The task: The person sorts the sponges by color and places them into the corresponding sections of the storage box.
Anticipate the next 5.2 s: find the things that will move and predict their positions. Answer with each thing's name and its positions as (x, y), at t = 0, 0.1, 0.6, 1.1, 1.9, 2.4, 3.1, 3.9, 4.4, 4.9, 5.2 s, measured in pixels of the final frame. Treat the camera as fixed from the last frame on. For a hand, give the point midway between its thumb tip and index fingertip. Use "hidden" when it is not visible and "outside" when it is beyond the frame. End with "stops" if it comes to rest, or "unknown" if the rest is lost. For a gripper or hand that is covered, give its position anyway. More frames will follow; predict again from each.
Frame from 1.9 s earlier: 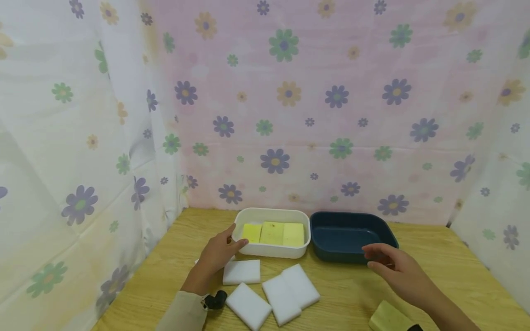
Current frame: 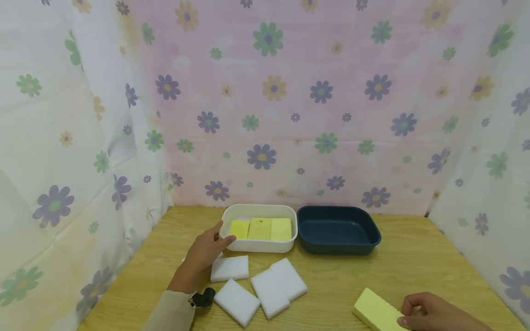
yellow sponge: (380, 312) (379, 311) (372, 308) (362, 305) (344, 292) (337, 269) (313, 235) (288, 217) (269, 218) (260, 220) (260, 220)
right hand: (400, 319) (397, 318) (389, 314) (377, 310) (355, 289) (348, 263) (325, 233) (297, 212) (277, 210) (267, 209) (268, 210)

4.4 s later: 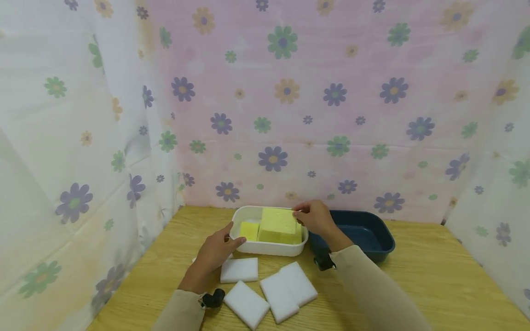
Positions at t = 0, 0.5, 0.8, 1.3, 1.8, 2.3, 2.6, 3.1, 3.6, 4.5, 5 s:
left hand: (233, 229) (234, 229) (233, 229) (234, 229) (233, 228) (233, 229) (233, 229) (233, 229) (234, 228) (198, 264) (198, 276)
right hand: (287, 213) (277, 211) (278, 213) (283, 213) (299, 207) (337, 205) (356, 214) (369, 228) (370, 234) stops

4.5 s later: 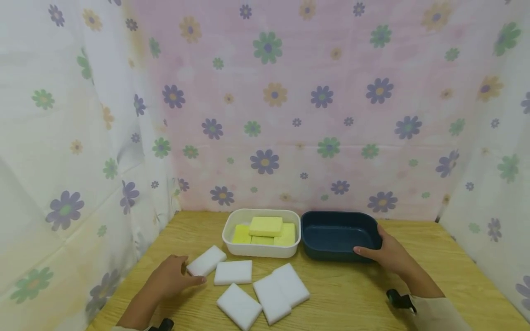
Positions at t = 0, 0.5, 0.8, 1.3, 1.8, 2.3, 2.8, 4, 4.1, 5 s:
white sponge: (207, 261) (206, 262) (206, 262) (199, 247) (211, 232) (242, 226) (268, 225) (310, 230) (312, 230) (317, 235)
left hand: (192, 267) (192, 279) (191, 278) (184, 258) (196, 244) (227, 236) (253, 237) (298, 241) (300, 241) (308, 240)

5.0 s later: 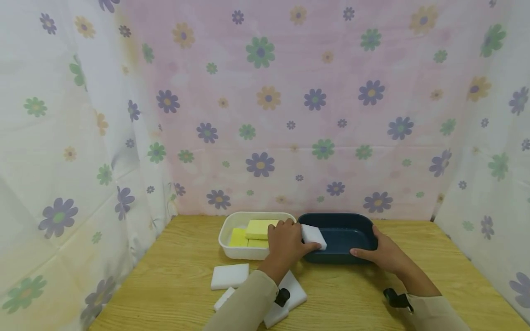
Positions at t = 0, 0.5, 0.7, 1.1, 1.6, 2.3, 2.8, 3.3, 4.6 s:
left hand: (304, 242) (303, 245) (301, 245) (295, 244) (281, 247) (274, 273) (272, 284) (272, 289) (275, 276)

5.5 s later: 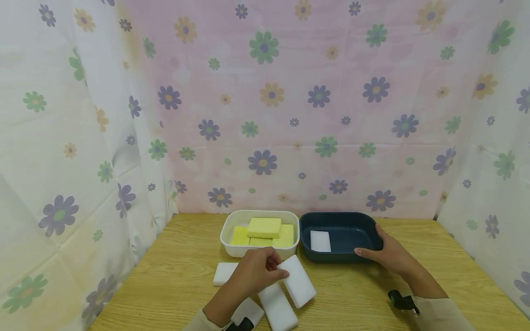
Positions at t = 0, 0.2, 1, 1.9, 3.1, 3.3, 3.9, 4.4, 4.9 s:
white sponge: (297, 280) (299, 280) (306, 264) (313, 254) (324, 236) (326, 234) (333, 225) (346, 235) (353, 239)
left hand: (279, 270) (281, 269) (287, 254) (293, 244) (307, 228) (309, 226) (313, 227) (327, 236) (333, 243)

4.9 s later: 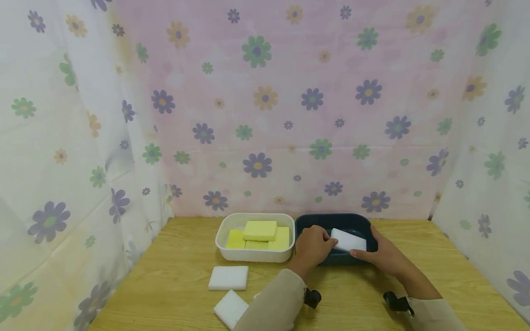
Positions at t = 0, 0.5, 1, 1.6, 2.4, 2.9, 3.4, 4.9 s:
left hand: (329, 245) (328, 250) (327, 250) (322, 252) (327, 250) (326, 251) (326, 240) (231, 259)

